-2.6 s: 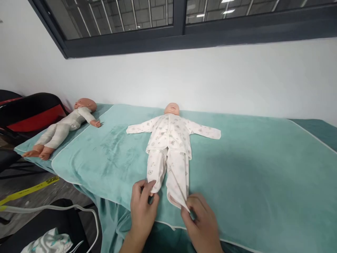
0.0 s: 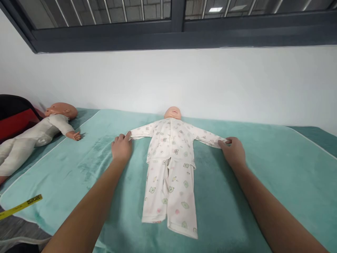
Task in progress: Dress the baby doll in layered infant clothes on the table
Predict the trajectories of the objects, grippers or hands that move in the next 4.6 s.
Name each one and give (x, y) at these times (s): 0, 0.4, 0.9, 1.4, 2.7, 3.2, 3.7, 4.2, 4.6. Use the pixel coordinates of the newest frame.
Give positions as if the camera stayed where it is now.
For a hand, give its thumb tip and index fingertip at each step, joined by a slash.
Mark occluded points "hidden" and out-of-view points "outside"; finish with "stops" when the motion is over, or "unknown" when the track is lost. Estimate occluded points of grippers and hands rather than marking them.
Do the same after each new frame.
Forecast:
white patterned baby pants: (170, 195) (170, 195) (170, 195) (170, 195) (171, 189) (170, 186) (171, 191) (171, 193) (171, 196)
left hand: (130, 141)/(130, 134) (124, 143)/(125, 135) (124, 142)/(124, 134) (137, 142)/(136, 132) (128, 152)/(124, 144) stops
right hand: (219, 142)/(223, 140) (218, 143)/(223, 140) (225, 135)/(227, 129) (203, 137)/(205, 132) (199, 247)/(192, 242) (165, 225)/(157, 230) (166, 241)/(155, 237) (193, 244)/(183, 236) (191, 234)/(186, 227)

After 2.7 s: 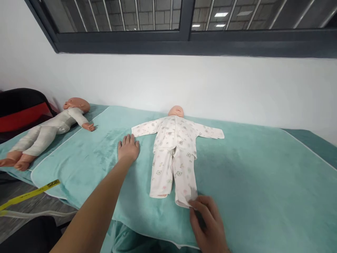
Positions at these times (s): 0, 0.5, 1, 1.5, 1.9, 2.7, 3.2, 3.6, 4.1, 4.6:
right hand: (195, 211)/(190, 205) (169, 195)/(163, 197) (169, 205)/(161, 201) (190, 209)/(183, 202) (190, 199)/(186, 194) (168, 142)/(169, 134) (169, 125)/(171, 122) (170, 125)/(172, 122) (169, 124)/(171, 119) (170, 124)/(172, 118)

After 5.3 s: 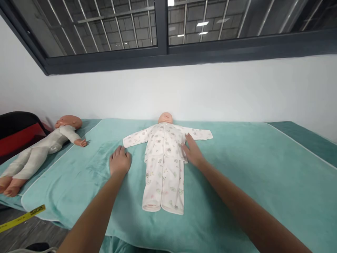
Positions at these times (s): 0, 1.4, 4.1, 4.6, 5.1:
left hand: (127, 154)/(124, 147) (129, 144)/(125, 140) outside unknown
right hand: (183, 143)/(185, 135) (210, 138)/(210, 136) (190, 173)/(191, 177) (190, 173)/(192, 178) (192, 172)/(194, 178)

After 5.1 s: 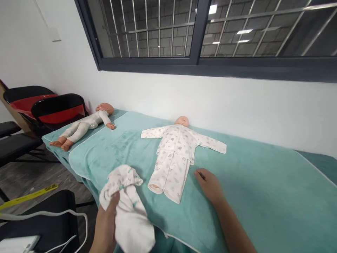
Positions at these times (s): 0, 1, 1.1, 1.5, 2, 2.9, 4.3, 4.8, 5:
crumpled white garment with teal print: (126, 205) (181, 177) (190, 176) (213, 184) (216, 172) (218, 158) stops
left hand: (122, 192)/(115, 182) (177, 160)/(172, 150) (188, 162)/(182, 149) (212, 194)/(210, 179) (172, 151)/(173, 149) (178, 126)/(183, 123) stops
right hand: (196, 172)/(196, 178) (213, 170)/(202, 159) (214, 174)/(201, 158) (216, 169)/(208, 162) (217, 160)/(226, 152) (181, 126)/(182, 127) (182, 127)/(182, 129) (183, 124)/(183, 126) (184, 125)/(183, 126)

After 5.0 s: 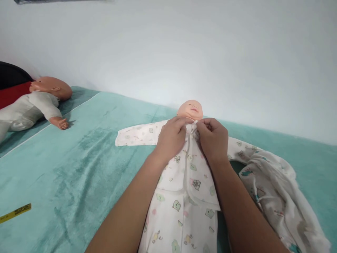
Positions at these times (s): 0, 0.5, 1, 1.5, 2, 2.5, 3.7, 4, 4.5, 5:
white patterned baby shirt: (188, 160) (186, 166) (187, 163) (184, 165) (182, 166) (184, 163) (189, 167) (189, 168) (193, 168) (193, 168)
left hand: (182, 128)/(195, 123) (182, 142)/(192, 135) (183, 141)/(193, 135) (182, 141)/(192, 136) (182, 142)/(192, 138) (183, 145)/(193, 139) (190, 157)/(191, 157) (189, 155)/(191, 158) (192, 156)/(195, 159) (192, 156)/(194, 160)
right hand: (200, 125)/(197, 127) (188, 143)/(196, 139) (196, 144)/(194, 144) (197, 144)/(194, 141) (193, 141)/(192, 140) (201, 140)/(203, 138) (194, 167)/(195, 168) (198, 168)/(201, 171) (198, 163)/(200, 165) (199, 165)/(198, 162)

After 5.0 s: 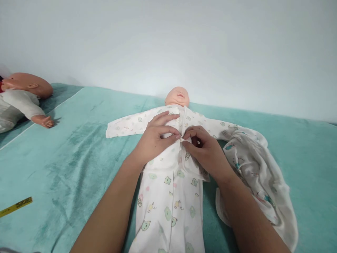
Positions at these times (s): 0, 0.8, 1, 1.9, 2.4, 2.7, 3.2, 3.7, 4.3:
white patterned baby shirt: (177, 142) (177, 143) (177, 143) (176, 139) (175, 137) (173, 133) (171, 132) stops
left hand: (179, 136)/(181, 140) (178, 137)/(181, 141) (179, 137)/(180, 142) (167, 136)/(172, 131) (163, 126)/(162, 129) (145, 118)/(141, 122) (116, 124)/(109, 116) (151, 123)/(163, 118) (136, 120)/(142, 111)
right hand: (186, 144)/(185, 141) (186, 142)/(187, 140) (186, 142)/(187, 140) (189, 136)/(189, 138) (182, 142)/(184, 140) (173, 147)/(171, 138) (186, 141)/(189, 142) (187, 134)/(191, 139) (206, 127)/(204, 134)

